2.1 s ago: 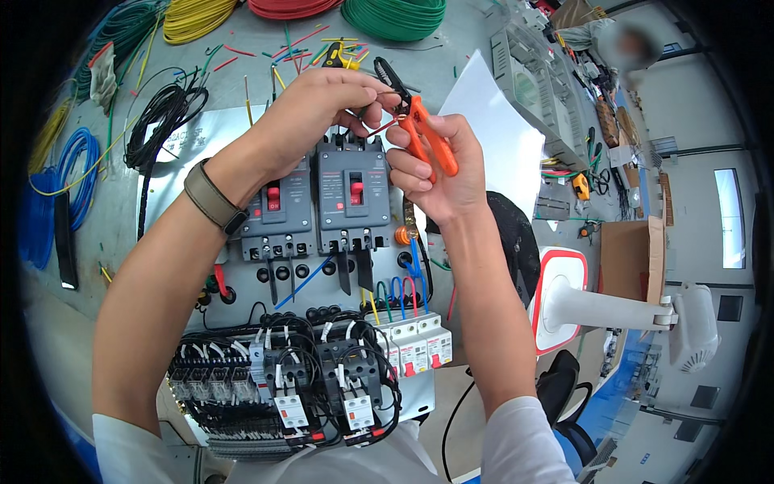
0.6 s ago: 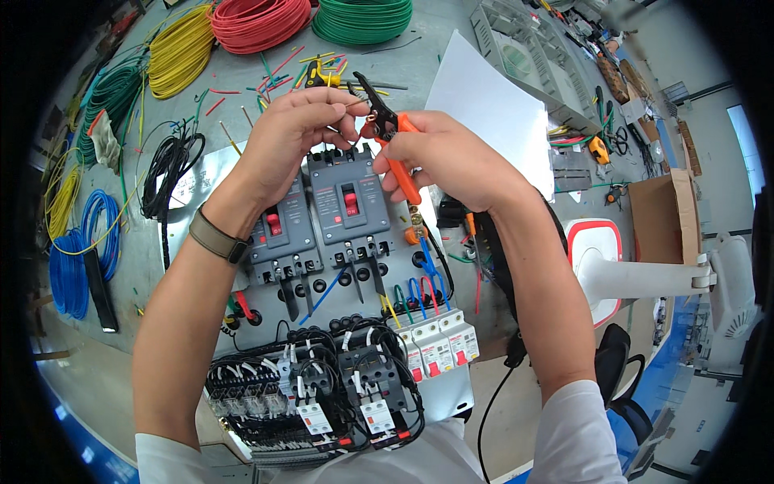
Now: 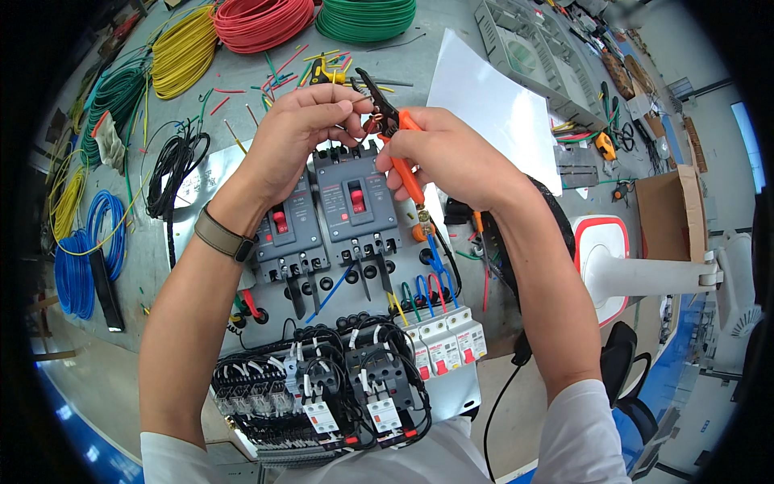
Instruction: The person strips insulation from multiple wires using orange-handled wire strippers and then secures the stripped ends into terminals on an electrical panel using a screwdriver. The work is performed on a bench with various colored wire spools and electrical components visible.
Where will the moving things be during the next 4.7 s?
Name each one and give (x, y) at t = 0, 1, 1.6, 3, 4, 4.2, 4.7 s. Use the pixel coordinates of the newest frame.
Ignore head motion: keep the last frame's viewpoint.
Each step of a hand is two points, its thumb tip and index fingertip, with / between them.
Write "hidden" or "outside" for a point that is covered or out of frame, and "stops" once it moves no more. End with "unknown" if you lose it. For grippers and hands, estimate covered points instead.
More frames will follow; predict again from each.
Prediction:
orange-handled wire strippers: (394, 126) (394, 111) (387, 116) (403, 99) (394, 93) (393, 99) (380, 81)
left hand: (347, 101)/(368, 108) (345, 107)/(374, 104) (349, 107)/(377, 108) (367, 112)/(384, 111) (366, 94)/(380, 104) (366, 100)/(379, 108) (363, 98)/(374, 108)
right hand: (391, 143)/(388, 164) (376, 138)/(375, 120) (402, 102)/(376, 123) (395, 114)/(384, 88) (384, 98)/(391, 81) (383, 101)/(387, 81) (377, 108)/(372, 54)

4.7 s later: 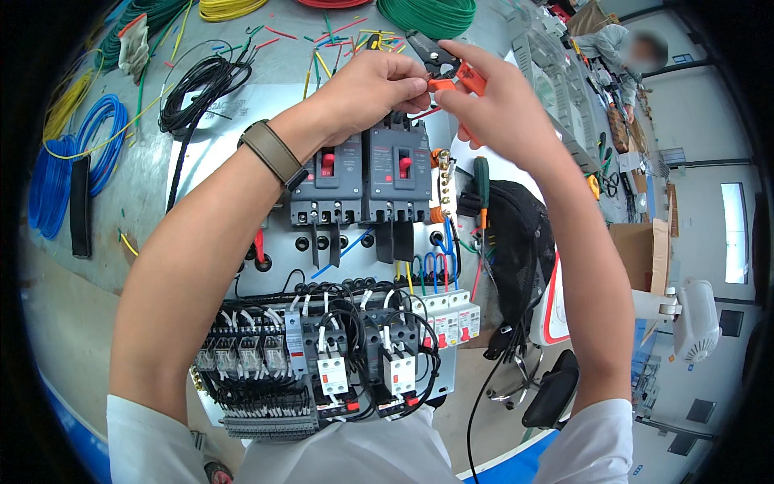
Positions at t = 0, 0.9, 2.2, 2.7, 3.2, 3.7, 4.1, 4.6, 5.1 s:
orange-handled wire strippers: (449, 74) (446, 85) (452, 81) (412, 67) (443, 74) (469, 158) (442, 154) (448, 146) (451, 143)
right hand: (442, 95)/(447, 49) (443, 89)/(441, 65) (438, 99)/(445, 73) (420, 94)/(426, 69) (459, 92)/(443, 77) (493, 137)/(432, 148) (465, 133)/(407, 149) (471, 123)/(421, 142) (471, 123)/(426, 140)

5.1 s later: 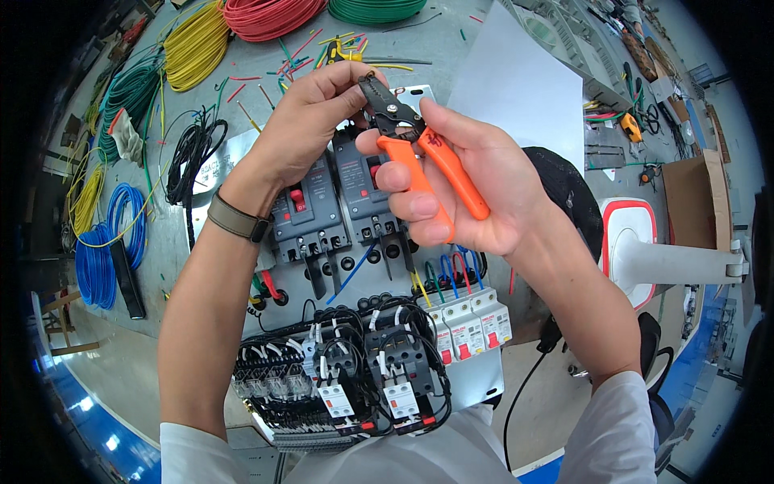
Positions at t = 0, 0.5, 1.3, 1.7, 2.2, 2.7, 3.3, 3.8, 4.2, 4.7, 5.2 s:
orange-handled wire strippers: (409, 136) (404, 138) (418, 142) (439, 143) (415, 156) (408, 153) (413, 134) (416, 132) (430, 134) (413, 139) (456, 153)
left hand: (376, 89)/(386, 89) (371, 85)/(384, 86) (373, 86)/(386, 82) (358, 74)/(380, 78) (355, 63)/(374, 81) (351, 64)/(370, 86) (346, 80)/(367, 78) (369, 100)/(374, 91) (373, 92)/(378, 90) (369, 90)/(373, 93) (369, 91)/(376, 82)
right hand: (430, 103)/(373, 146) (421, 101)/(377, 158) (438, 103)/(386, 159) (461, 104)/(399, 152) (429, 118)/(382, 178) (425, 112)/(378, 166) (434, 99)/(379, 146) (435, 97)/(381, 141) (446, 101)/(400, 141) (436, 105)/(388, 151) (478, 127)/(418, 158)

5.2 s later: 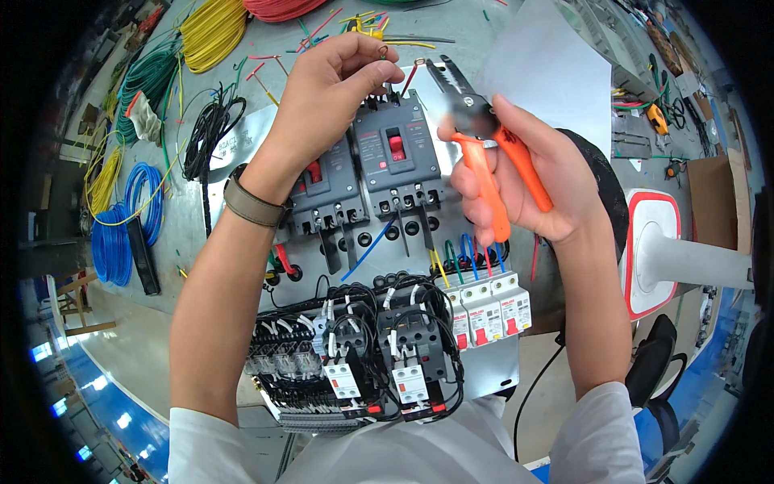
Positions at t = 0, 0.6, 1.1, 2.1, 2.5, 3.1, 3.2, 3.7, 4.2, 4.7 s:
orange-handled wire strippers: (479, 127) (531, 160) (543, 157) (473, 20) (411, 6) (395, 16) (389, 20) (385, 27) (381, 35) (380, 34)
short yellow wire: hidden (368, 76) (368, 76) (370, 49) (387, 49) (391, 44) (392, 44) (392, 44) (393, 44) hidden
left hand: (389, 64)/(396, 56) (358, 97)/(358, 79) (344, 92)/(343, 83) (366, 61)/(381, 54) (378, 59)/(389, 47) (386, 58)/(388, 47) (387, 61)/(389, 48) (381, 57)/(391, 44) stops
right hand: (502, 101)/(439, 131) (558, 141)/(490, 154) (584, 129)/(498, 138) outside/(449, 29) (414, 29)/(406, 16) (408, 44)/(403, 23) (406, 45)/(399, 23) (404, 54)/(399, 35) (397, 59)/(397, 43) (399, 59)/(401, 47)

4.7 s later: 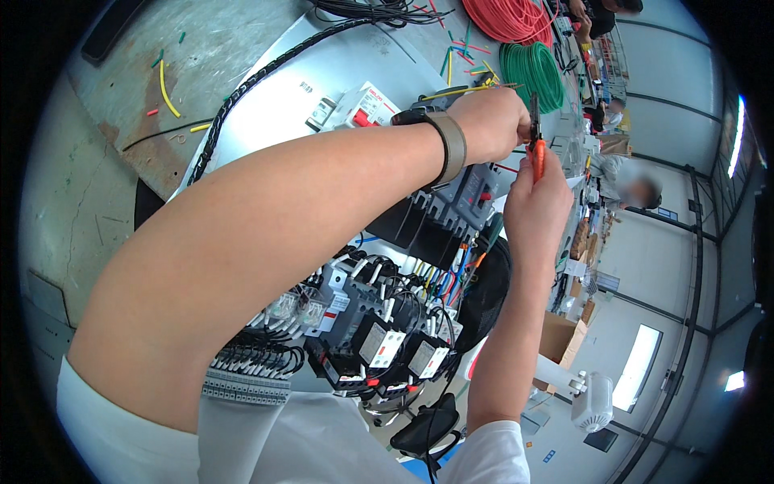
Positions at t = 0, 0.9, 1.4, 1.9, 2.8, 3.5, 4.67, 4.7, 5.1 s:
orange-handled wire strippers: (537, 142) (536, 140) (537, 143) (536, 141) (537, 141) (540, 149) (543, 172) (545, 174) (537, 178)
right hand: (530, 163)/(531, 156) (530, 162)/(532, 152) (528, 165)/(528, 158) (531, 164)/(532, 152) (530, 164)/(531, 154) (524, 163)/(519, 159) (532, 170)/(529, 164) (535, 172)/(533, 165) (553, 188)/(528, 150)

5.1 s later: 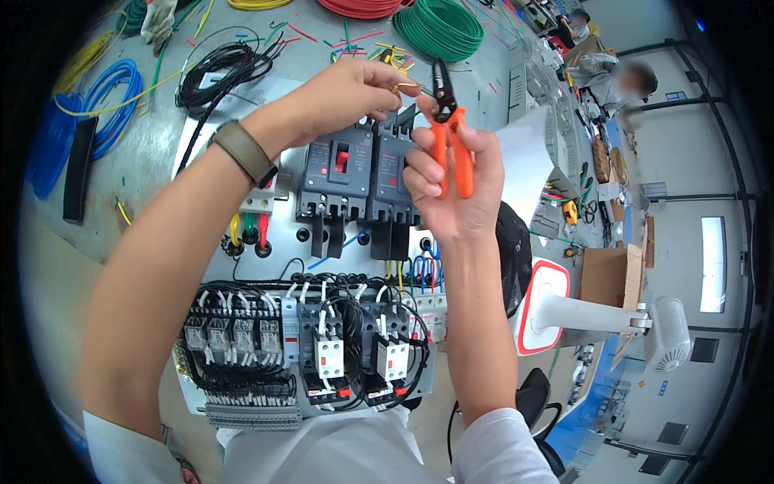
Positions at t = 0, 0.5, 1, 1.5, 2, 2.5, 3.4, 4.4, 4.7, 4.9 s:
orange-handled wire strippers: (449, 122) (427, 105) (422, 105) (420, 103) (418, 103) (430, 99) (434, 98) (428, 93) (426, 90) (423, 97)
left hand: (400, 103)/(419, 90) (399, 91)/(412, 89) (403, 91)/(409, 75) (402, 91)/(405, 75) (397, 92)/(408, 79) (399, 94)/(411, 84) (403, 99)/(416, 102) (403, 93)/(415, 94) stops
right hand: (468, 122)/(426, 101) (445, 100)/(416, 115) (437, 104)/(410, 111) (423, 104)/(406, 107) (410, 108)/(399, 101) (415, 117)/(437, 88) (411, 119)/(439, 80) (404, 115)/(434, 77) (411, 110)/(438, 58) (399, 110)/(435, 79)

